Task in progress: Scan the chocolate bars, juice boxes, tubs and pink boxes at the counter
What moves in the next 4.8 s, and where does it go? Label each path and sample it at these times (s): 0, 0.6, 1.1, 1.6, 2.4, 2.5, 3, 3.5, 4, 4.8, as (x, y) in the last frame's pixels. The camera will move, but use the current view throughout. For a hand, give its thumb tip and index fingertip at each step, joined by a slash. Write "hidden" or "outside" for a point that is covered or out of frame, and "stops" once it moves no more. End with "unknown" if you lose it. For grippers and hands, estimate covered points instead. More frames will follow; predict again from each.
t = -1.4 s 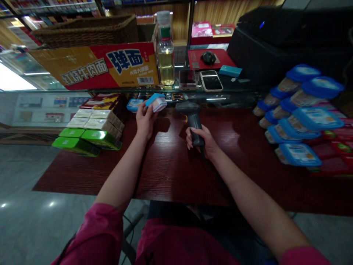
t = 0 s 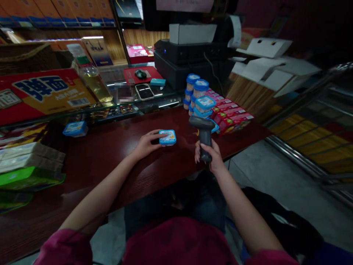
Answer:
dark gray barcode scanner: (205, 135) (252, 133) (206, 132) (123, 126) (127, 125) (126, 124) (145, 121) (235, 130) (251, 129) (245, 121)
blue-lidded rectangular tub: (167, 137) (213, 120) stops
blue-lidded rectangular tub: (76, 130) (76, 130) (76, 130) (79, 129) (108, 122) (107, 122) (112, 122) (203, 108) (217, 116) (217, 112)
left hand: (166, 145)/(167, 134) (212, 128)/(216, 120) (167, 133)/(167, 121) (94, 133)/(79, 125) (97, 123)/(102, 123) (97, 123)/(103, 123) (106, 123)/(108, 123) (200, 118)/(198, 109) (217, 123)/(220, 114) (221, 121)/(223, 117)
right hand: (200, 144)/(203, 144) (242, 141)/(244, 143) (200, 141)/(203, 140) (120, 131)/(127, 128) (123, 127)/(128, 129) (123, 127)/(128, 129) (142, 128)/(148, 127) (226, 138)/(228, 139) (242, 135)/(243, 137) (234, 130)/(235, 133)

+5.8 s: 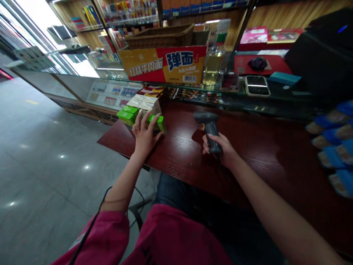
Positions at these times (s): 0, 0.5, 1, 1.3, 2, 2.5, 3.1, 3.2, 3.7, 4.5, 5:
dark gray barcode scanner: (210, 130) (226, 124) (218, 125) (215, 127) (277, 133) (330, 169) (333, 164) (335, 164) (261, 141) (204, 142) (223, 133)
bright green box: (157, 123) (186, 112) (188, 111) (186, 110) (204, 123) (284, 119) (304, 112) stops
bright green box: (127, 119) (127, 119) (127, 119) (127, 119) (127, 119) (127, 119) (127, 119) (127, 119) (127, 119) (137, 129) (190, 112)
left hand: (163, 132)/(159, 116) (188, 109)/(182, 102) (186, 101)/(191, 103) (184, 101)/(188, 103) (208, 119)/(202, 107) (280, 124)/(284, 109) (292, 119)/(284, 111) (290, 122)/(284, 110) (184, 129)/(187, 119) (140, 128)/(133, 125) (189, 106)/(189, 109)
right hand: (207, 134)/(208, 135) (225, 127)/(223, 129) (215, 134)/(215, 134) (210, 137)/(211, 135) (268, 140)/(270, 139) (324, 179)/(317, 170) (323, 171)/(316, 169) (327, 171)/(319, 170) (263, 147)/(258, 152) (210, 144)/(204, 151) (228, 133)/(218, 139)

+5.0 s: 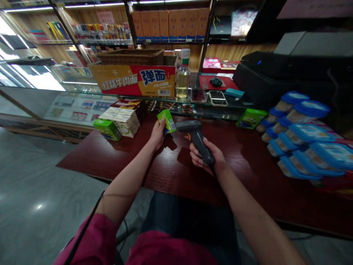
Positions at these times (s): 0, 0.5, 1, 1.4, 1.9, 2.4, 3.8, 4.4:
dark gray barcode scanner: (196, 138) (196, 136) (200, 135) (250, 150) (277, 157) (279, 158) (169, 146) (169, 150)
bright green box: (167, 121) (167, 120) (169, 120) (193, 133) (256, 125) (255, 120) stops
bright green box: (107, 129) (107, 129) (107, 129) (107, 129) (107, 129) (107, 129) (121, 137) (133, 139)
left hand: (165, 117)/(166, 119) (165, 115)/(166, 118) (168, 117)/(168, 119) (193, 136)/(188, 126) (252, 132)/(245, 127) (246, 130)/(240, 124) (110, 134)/(122, 131) (129, 134)/(132, 134)
right hand: (200, 137)/(193, 143) (199, 136)/(194, 143) (202, 135)/(199, 143) (254, 152)/(241, 149) (284, 161)/(267, 157) (286, 160)/(268, 157) (167, 151)/(168, 155) (165, 156)/(163, 155)

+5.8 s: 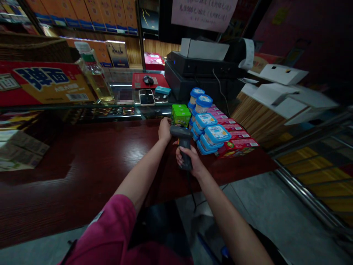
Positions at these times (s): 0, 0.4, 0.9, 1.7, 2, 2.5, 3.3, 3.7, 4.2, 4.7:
dark gray barcode scanner: (185, 143) (170, 145) (85, 157) (112, 139) (121, 134) (124, 132) (113, 145) (142, 136) (180, 148) (192, 152)
cream-white box: (19, 158) (19, 158) (2, 155) (80, 136) (98, 125) (98, 132) (99, 126) (101, 134) (129, 135) (182, 125)
left hand: (176, 126)/(172, 121) (139, 139)/(141, 130) (23, 161)/outside (91, 140)/(68, 127) (104, 127)/(89, 116) (96, 136)/(100, 125) (95, 122)/(93, 123) (90, 131)/(101, 127) (128, 142)/(126, 134) (177, 133)/(174, 129)
right hand: (178, 147)/(176, 145) (163, 150)/(163, 148) (74, 165)/(81, 161) (104, 144)/(107, 143) (114, 137)/(117, 137) (118, 137)/(120, 136) (102, 151)/(110, 147) (134, 137)/(139, 137) (172, 150)/(174, 146) (185, 157)/(184, 151)

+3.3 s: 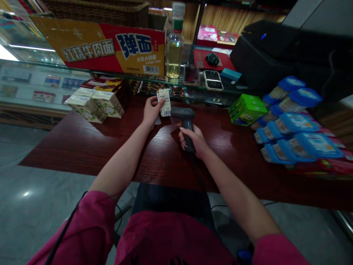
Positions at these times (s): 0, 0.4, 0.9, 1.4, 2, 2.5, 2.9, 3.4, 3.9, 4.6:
dark gray barcode scanner: (186, 125) (213, 124) (257, 148) (273, 157) (249, 150) (164, 127) (178, 120) (204, 120) (202, 119) (193, 124)
cream-white box: (164, 102) (171, 111) (192, 119) (251, 121) (254, 120) stops
cream-white box: (84, 107) (84, 107) (84, 107) (84, 107) (84, 107) (84, 110) (106, 128) (169, 101) (182, 105) (169, 102)
left hand: (165, 98)/(158, 98) (166, 106)/(169, 104) (189, 125)/(188, 116) (239, 129)/(237, 123) (198, 131)/(202, 127) (97, 113)/(58, 104) (116, 132)/(98, 128) (178, 109)/(166, 99) (182, 107)/(183, 101) (171, 95)/(165, 102)
right hand: (179, 128)/(180, 126) (208, 123)/(205, 123) (250, 148)/(244, 143) (266, 160)/(257, 152) (241, 151)/(238, 150) (157, 130)/(158, 127) (172, 122)/(171, 120) (199, 118)/(198, 118) (197, 121)/(196, 120) (188, 125)/(186, 125)

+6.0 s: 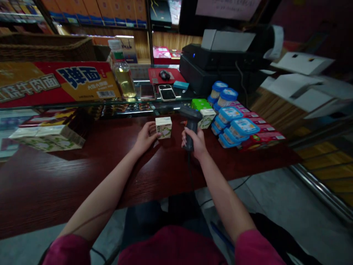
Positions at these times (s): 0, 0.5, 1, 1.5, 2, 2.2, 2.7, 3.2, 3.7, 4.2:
dark gray barcode scanner: (191, 124) (233, 145) (225, 146) (151, 138) (134, 132) (136, 132) (157, 128) (159, 126) (149, 137) (156, 130)
cream-white box: (164, 127) (210, 128) (210, 122) stops
cream-white box: (60, 137) (60, 137) (60, 137) (60, 137) (69, 136) (75, 134) (130, 122) (142, 128) (125, 121) (131, 123)
left hand: (161, 134)/(158, 124) (202, 135)/(200, 126) (205, 131)/(195, 116) (109, 132)/(94, 122) (86, 136)/(56, 128) (87, 137)/(63, 128) (134, 122)/(122, 113) (142, 135)/(140, 123) (125, 120)/(121, 122) (130, 128)/(129, 118)
right hand: (184, 127)/(185, 124) (224, 149)/(224, 143) (218, 149)/(218, 145) (144, 140)/(147, 138) (129, 134)/(131, 134) (130, 133)/(130, 133) (150, 131)/(153, 130) (154, 129)/(158, 128) (143, 142)/(144, 139) (149, 133)/(151, 131)

